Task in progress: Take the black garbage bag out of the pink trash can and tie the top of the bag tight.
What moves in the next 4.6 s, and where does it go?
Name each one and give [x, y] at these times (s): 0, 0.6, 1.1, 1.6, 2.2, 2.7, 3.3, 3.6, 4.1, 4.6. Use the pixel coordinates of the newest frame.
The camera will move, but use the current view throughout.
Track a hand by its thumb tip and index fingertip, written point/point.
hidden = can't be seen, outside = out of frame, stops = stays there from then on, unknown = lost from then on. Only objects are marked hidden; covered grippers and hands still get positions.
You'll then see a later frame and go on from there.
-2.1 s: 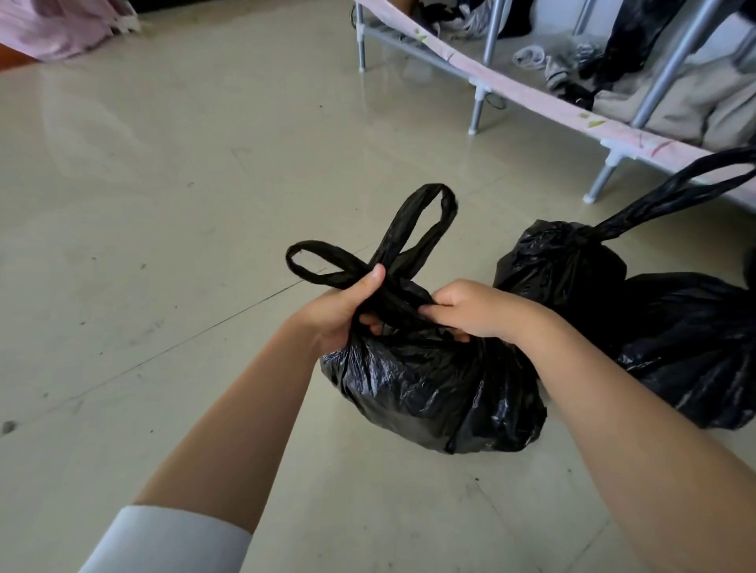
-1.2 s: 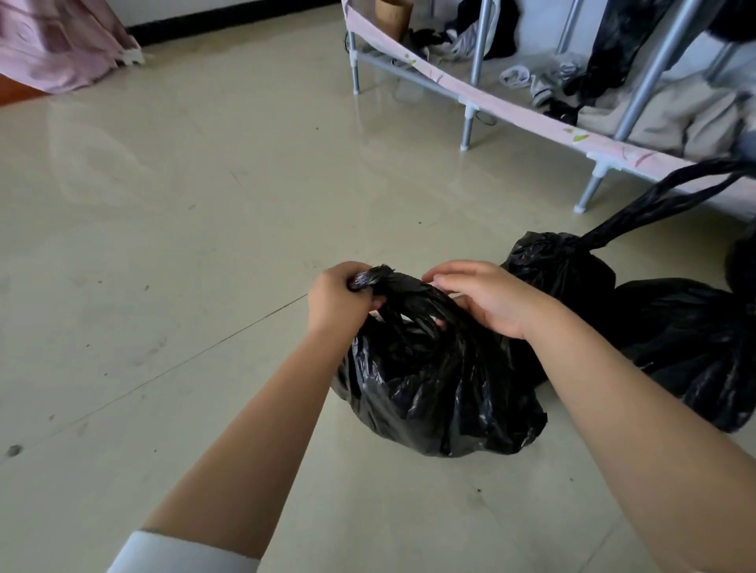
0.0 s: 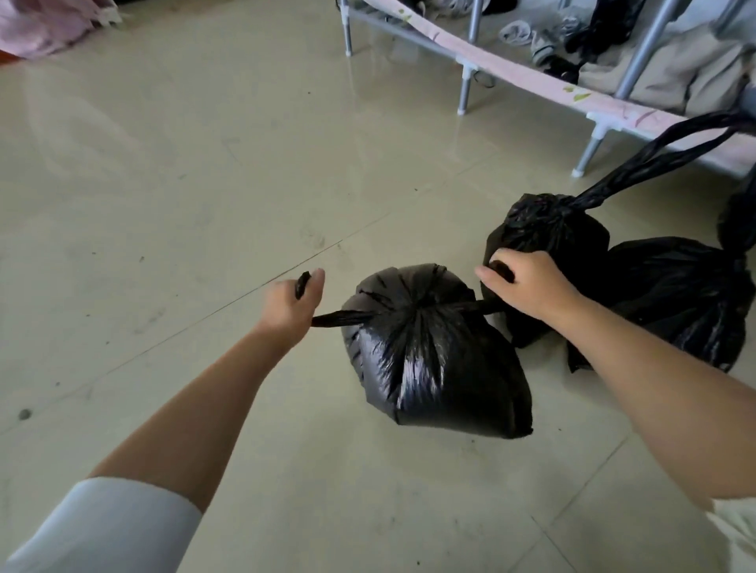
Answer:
black garbage bag: [435, 352] [411, 384] [399, 385] [400, 390] [401, 393] [402, 396] [407, 349] [410, 356] [427, 382] [423, 396]
left hand: [313, 266]/[302, 300] [330, 345]/[323, 349] [345, 267]/[362, 289] [407, 342]/[387, 321] [409, 318]/[390, 335] [387, 296]/[378, 324] [391, 315]/[398, 308] [387, 345]/[393, 331] [388, 328]/[398, 310] [374, 319]/[390, 313]
right hand: [478, 273]/[503, 288] [444, 344]/[460, 340] [447, 337]/[458, 333] [460, 305]/[453, 312] [474, 268]/[463, 252] [441, 307]/[438, 325] [433, 350]/[454, 373] [449, 319]/[454, 329] [432, 351]/[436, 349] [434, 352]/[434, 353]

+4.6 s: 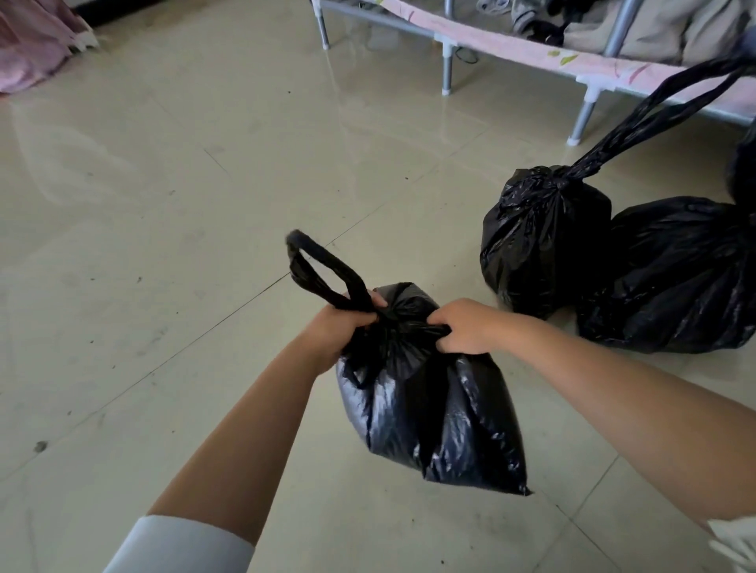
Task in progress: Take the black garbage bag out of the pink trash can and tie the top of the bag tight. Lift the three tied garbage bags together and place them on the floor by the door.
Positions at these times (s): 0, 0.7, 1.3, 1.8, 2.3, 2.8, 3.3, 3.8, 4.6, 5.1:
black garbage bag: [428, 392] [424, 405] [428, 415] [428, 405] [429, 409] [453, 393] [529, 317] [516, 316] outside hidden
pair of tied black garbage bags: [614, 260] [614, 260] [614, 260] [614, 260] [614, 260] [614, 260] [654, 247] [646, 243] outside hidden
left hand: [369, 317]/[384, 309] [373, 329]/[375, 322] [371, 325]/[384, 333] [335, 328]/[344, 348] [382, 304]/[370, 307] [503, 206]/[492, 209] [575, 123]/[571, 135] [544, 127]/[541, 137] outside unknown
right hand: [435, 344]/[436, 346] [419, 357]/[454, 356] [415, 328]/[401, 329] [447, 329]/[437, 328] [462, 340]/[450, 337] [629, 207]/[616, 203] outside/[751, 97] [666, 97]/[686, 93] outside unknown

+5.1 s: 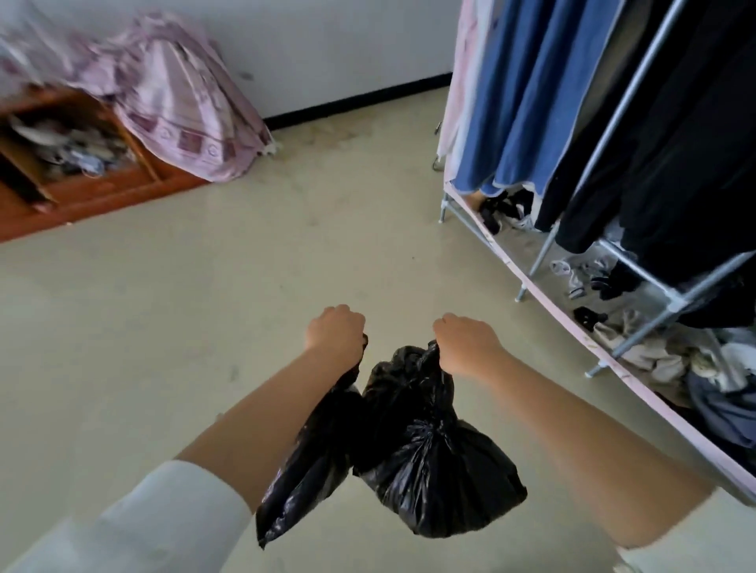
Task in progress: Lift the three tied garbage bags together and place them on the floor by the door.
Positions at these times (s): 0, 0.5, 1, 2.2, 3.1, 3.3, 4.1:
black garbage bag: [313, 455] [290, 230] [281, 107] outside [421, 1] [433, 2] [463, 26]
pair of tied black garbage bags: [432, 449] [383, 219] [336, 97] [411, 1] [447, 1] [456, 0] [476, 28]
left hand: [352, 329]/[352, 325] [289, 150]/[281, 154] [300, 48]/[297, 52] outside outside outside [459, 23]/[458, 26]
right hand: [450, 346]/[441, 339] [359, 139]/[359, 136] [344, 39]/[345, 42] outside outside outside [484, 17]/[484, 12]

